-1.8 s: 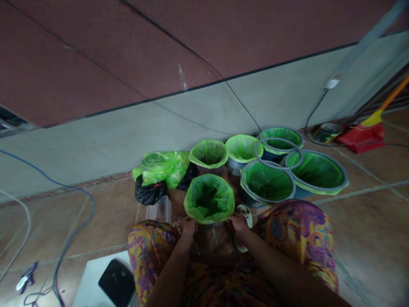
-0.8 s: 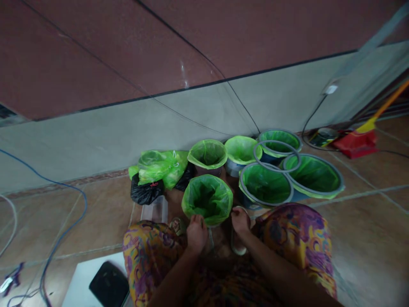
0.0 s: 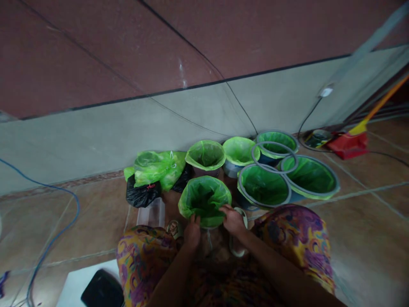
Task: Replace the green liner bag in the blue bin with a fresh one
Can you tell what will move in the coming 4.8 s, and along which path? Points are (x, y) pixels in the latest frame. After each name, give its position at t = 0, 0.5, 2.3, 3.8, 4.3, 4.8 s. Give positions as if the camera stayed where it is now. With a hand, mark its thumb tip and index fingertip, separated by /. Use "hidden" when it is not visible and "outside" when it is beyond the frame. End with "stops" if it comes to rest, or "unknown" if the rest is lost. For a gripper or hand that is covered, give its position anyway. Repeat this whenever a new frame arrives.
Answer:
left hand: (195, 228)/(200, 217) (219, 224)/(220, 217) (196, 212)/(200, 206) (224, 217)/(224, 208) unknown
right hand: (226, 218)/(219, 210) (230, 209)/(229, 209) (223, 205)/(228, 206) (232, 194)/(229, 191) (234, 193)/(230, 194) (234, 197)/(233, 200)

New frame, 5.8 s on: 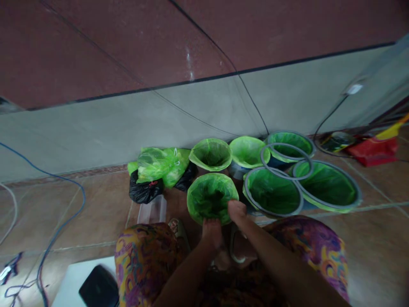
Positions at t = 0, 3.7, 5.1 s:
left hand: (217, 229)/(218, 225) (229, 205)/(228, 205) (226, 232)/(226, 224)
right hand: (231, 209)/(228, 210) (234, 198)/(233, 199) (275, 163)/(273, 161)

